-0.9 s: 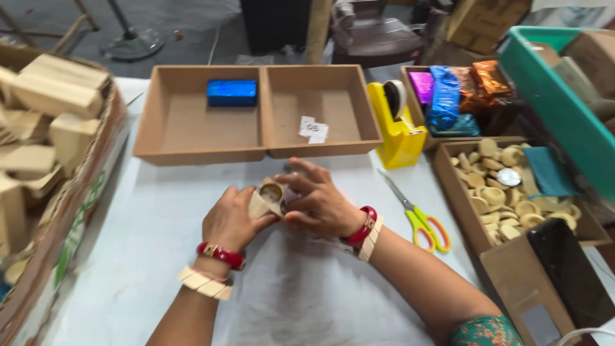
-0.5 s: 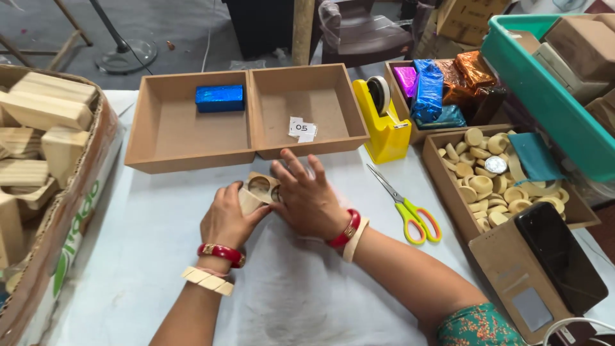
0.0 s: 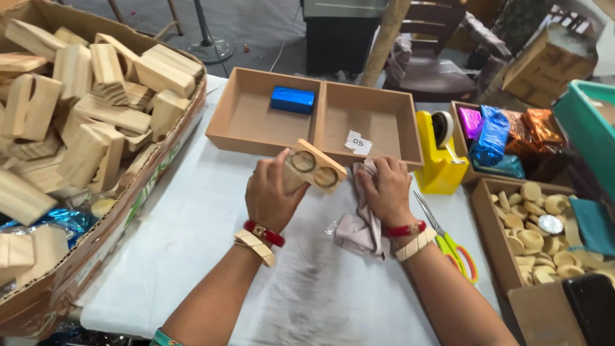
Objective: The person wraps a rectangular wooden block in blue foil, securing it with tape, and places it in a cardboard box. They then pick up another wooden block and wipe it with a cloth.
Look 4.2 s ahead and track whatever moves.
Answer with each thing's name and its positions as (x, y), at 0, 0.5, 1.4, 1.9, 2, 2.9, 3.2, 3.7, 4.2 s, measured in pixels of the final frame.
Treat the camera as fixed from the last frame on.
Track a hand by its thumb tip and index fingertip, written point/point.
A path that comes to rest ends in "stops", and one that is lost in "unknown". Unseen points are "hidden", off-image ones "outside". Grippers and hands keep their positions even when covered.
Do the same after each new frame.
wooden block with two round holes: (315, 167) (338, 169) (296, 192) (299, 188) (305, 180) (313, 175) stops
flat rectangular wooden lid: (292, 177) (314, 177) (272, 183) (276, 177) (270, 172) (266, 168) stops
pale pink cloth: (363, 219) (351, 220) (343, 206) (364, 204) stops
left hand: (309, 183)/(286, 149) (317, 205)/(301, 163) (262, 173)/(266, 176) (284, 188)/(285, 165) (274, 180)/(278, 164) (348, 212)/(349, 206) (345, 208)/(345, 204) (339, 211)/(339, 208) (336, 211)/(335, 209)
right hand: (362, 171)/(370, 164) (342, 174)/(343, 156) (328, 219)/(327, 186) (307, 221)/(303, 201) (319, 206)/(315, 194) (513, 143)/(531, 128) (504, 189)/(536, 161) (510, 189)/(524, 181) (503, 188)/(505, 184)

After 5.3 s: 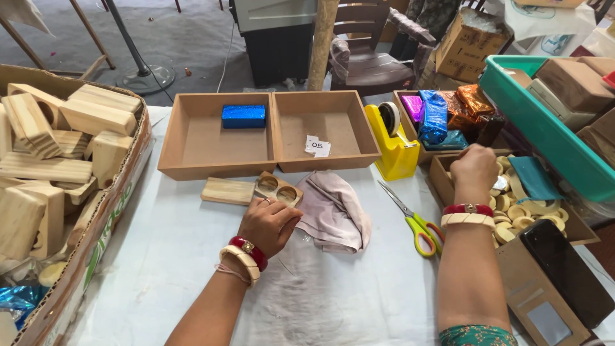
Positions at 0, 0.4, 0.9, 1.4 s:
handful of round wooden caps: hidden (462, 137) (295, 210) (295, 206)
left hand: (299, 218)/(299, 215) (300, 211)/(300, 204) (272, 195)/(297, 190) (270, 192)/(299, 180)
right hand: (461, 165)/(461, 159) (451, 136)/(457, 128) (303, 201)/(293, 191) (306, 214)/(285, 198)

